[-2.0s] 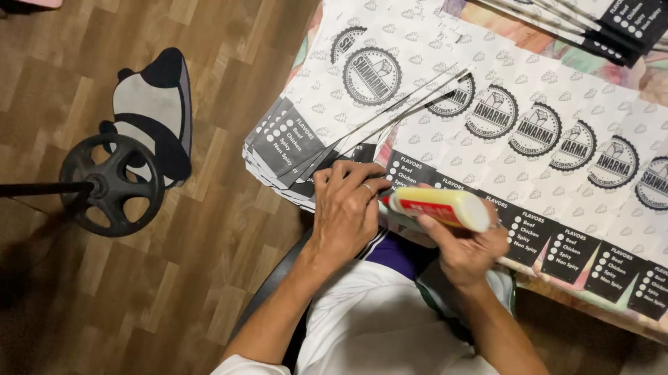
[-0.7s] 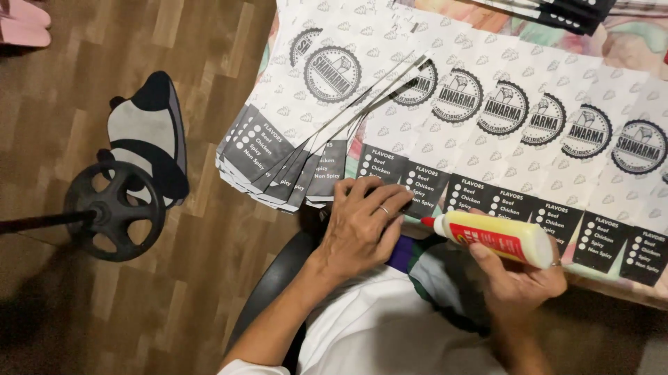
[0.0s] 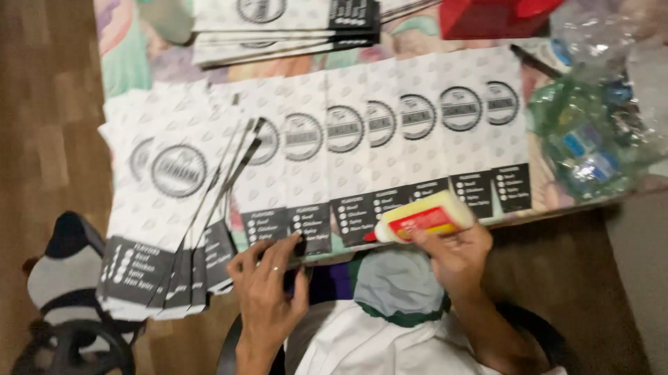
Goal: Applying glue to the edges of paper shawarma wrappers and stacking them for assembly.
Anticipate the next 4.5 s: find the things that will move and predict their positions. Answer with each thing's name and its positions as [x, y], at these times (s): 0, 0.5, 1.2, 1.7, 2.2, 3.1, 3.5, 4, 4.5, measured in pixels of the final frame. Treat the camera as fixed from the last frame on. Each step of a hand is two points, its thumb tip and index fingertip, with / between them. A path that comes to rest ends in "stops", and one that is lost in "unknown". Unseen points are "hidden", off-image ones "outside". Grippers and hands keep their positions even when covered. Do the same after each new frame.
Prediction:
white glue bottle with red cap: [423, 219] [639, 163] [632, 142] stops
left hand: [299, 266]/[299, 236] [405, 233]/[415, 214] [514, 200]/[523, 184] [513, 203]/[515, 193] [506, 197]/[500, 201] [516, 190]/[497, 186] [496, 202]/[493, 178] [513, 195]/[497, 181] [515, 201]/[497, 189]
right hand: [411, 231]/[424, 215] [645, 157]/outside [572, 179]/[575, 172] [530, 199]/[532, 194] [531, 192]/[531, 191] [522, 181]/[532, 174] [531, 181]/[534, 177] [524, 186]/[534, 178] [510, 187]/[531, 177]

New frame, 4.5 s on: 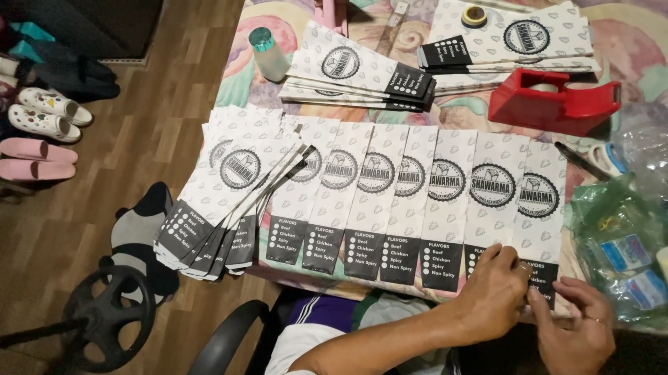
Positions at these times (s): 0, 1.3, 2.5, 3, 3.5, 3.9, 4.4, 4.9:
left hand: [535, 306]/[519, 286] [480, 298]/[481, 284] [475, 290]/[469, 288] [498, 293]/[483, 274] [475, 293]/[484, 279] [493, 293]/[483, 274] [470, 296]/[487, 278] [431, 286]/[435, 274]
right hand: [535, 290]/[560, 287] [500, 303]/[501, 292] [490, 280]/[511, 275] [508, 278]/[511, 279] [504, 280]/[513, 280] [508, 279]/[509, 279] [506, 280]/[505, 282] [442, 290]/[446, 280]

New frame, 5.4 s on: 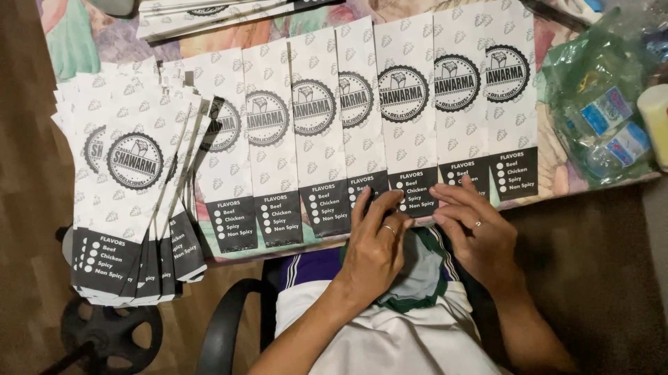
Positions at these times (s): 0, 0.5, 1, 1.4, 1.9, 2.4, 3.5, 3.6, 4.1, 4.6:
shawarma paper wrapper: [406, 117] [407, 117] [407, 115] [407, 117] [406, 117] [425, 108] [476, 95] stops
left hand: [410, 218]/[404, 217] [407, 213]/[402, 209] [430, 207]/[409, 197] [408, 213]/[403, 203] [413, 208]/[406, 197] [359, 233]/[355, 221] [373, 225]/[368, 228] [373, 222]/[367, 226] [362, 223]/[363, 220] [369, 219]/[366, 215]
right hand: [431, 212]/[433, 212] [412, 202]/[433, 191] [430, 196]/[434, 194] [409, 205]/[432, 191] [431, 197]/[435, 197] [426, 205]/[422, 193] [392, 222]/[396, 222] [390, 217]/[395, 220] [389, 214]/[393, 207] [394, 216]/[393, 214]

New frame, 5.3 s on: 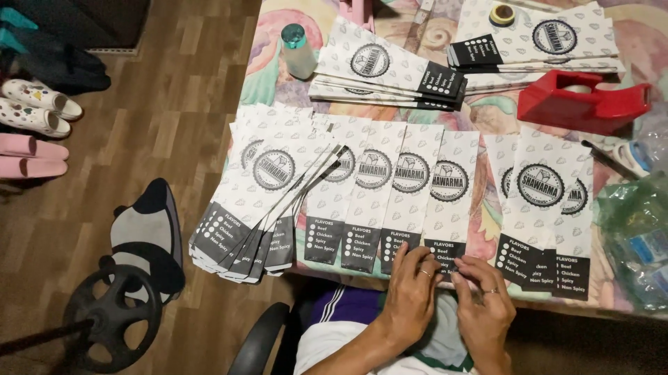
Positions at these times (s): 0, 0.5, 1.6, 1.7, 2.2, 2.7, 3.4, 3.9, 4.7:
shawarma paper wrapper: [448, 200] [449, 199] [513, 193] stops
shawarma paper wrapper: [408, 193] [408, 193] [448, 191] [449, 191] [447, 199] stops
left hand: [435, 272]/[435, 262] [418, 277]/[436, 264] [440, 278]/[437, 251] [436, 275]/[436, 256] [434, 277]/[436, 275] [439, 268]/[430, 269] [434, 269]/[435, 265] [439, 266]/[434, 258] [408, 248]/[403, 230]
right hand: [455, 273]/[460, 267] [458, 269]/[461, 263] [456, 283]/[461, 266] [452, 283]/[459, 265] [450, 288]/[457, 279] [453, 279]/[459, 279] [459, 270]/[464, 267] [460, 268]/[463, 265] [471, 276]/[463, 268]

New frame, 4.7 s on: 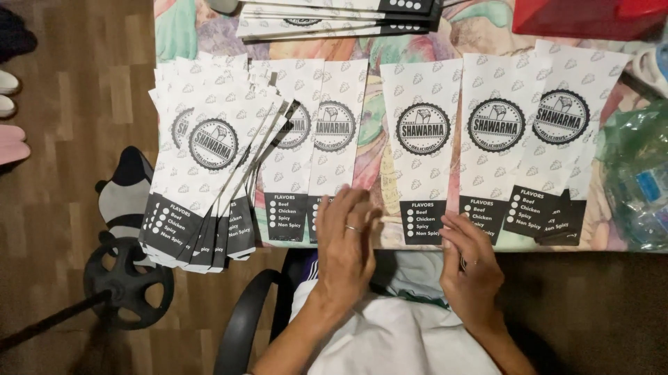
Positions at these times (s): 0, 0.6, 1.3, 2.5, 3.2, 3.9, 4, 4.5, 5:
shawarma paper wrapper: [423, 148] [465, 147] [477, 145] stops
shawarma paper wrapper: [333, 147] [398, 145] [406, 149] [406, 150] [405, 154] [407, 154] [407, 155] [448, 145] [450, 144]
shawarma paper wrapper: [289, 147] [289, 147] [289, 147] [289, 147] [289, 147] [291, 148] [296, 148] [385, 146] [389, 149]
left hand: [376, 220]/[368, 202] [430, 250]/[414, 208] [384, 249]/[386, 243] [381, 238]/[386, 236] [387, 235]/[382, 228] [327, 213]/[302, 189] [351, 220]/[315, 188] [387, 252]/[374, 212] [372, 250]/[371, 237]
right hand: [450, 238]/[441, 230] [467, 240]/[466, 223] [413, 249]/[416, 242] [415, 237]/[414, 234] [418, 241]/[412, 235] [413, 243]/[404, 232] [413, 245]/[402, 231] [434, 248]/[430, 230] [402, 250]/[402, 242]

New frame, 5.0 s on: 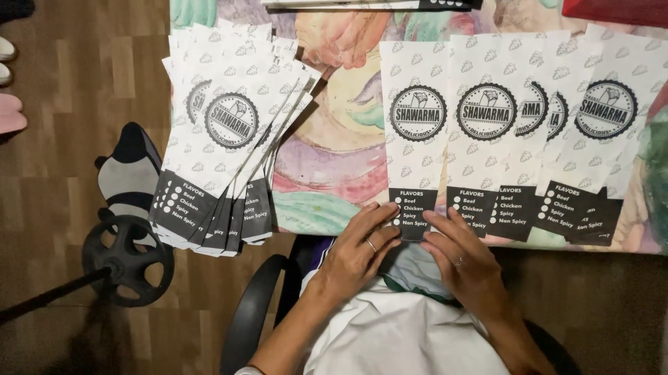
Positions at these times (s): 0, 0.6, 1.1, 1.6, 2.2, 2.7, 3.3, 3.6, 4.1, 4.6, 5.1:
shawarma paper wrapper: [595, 132] [595, 132] [595, 132] [595, 132] [595, 132] [595, 135] [475, 147] [481, 147] [523, 147] [418, 112] [406, 135]
left hand: [397, 241]/[397, 228] [399, 229]/[394, 230] [395, 225]/[394, 226] [396, 221]/[393, 212] [420, 229]/[396, 199] [397, 217]/[393, 194] [477, 206]/[440, 146] [495, 211]/[458, 156] [452, 183]/[433, 150] [451, 154]/[437, 135] [433, 157]/[428, 104]
right hand: [426, 242]/[429, 234] [429, 232]/[427, 237] [429, 221]/[432, 228] [433, 227]/[434, 229] [432, 228]/[433, 224] [538, 208]/[563, 193] [495, 209]/[545, 169] [470, 202]/[519, 157] [510, 196]/[623, 118] [519, 192]/[535, 155] [479, 226]/[545, 167]

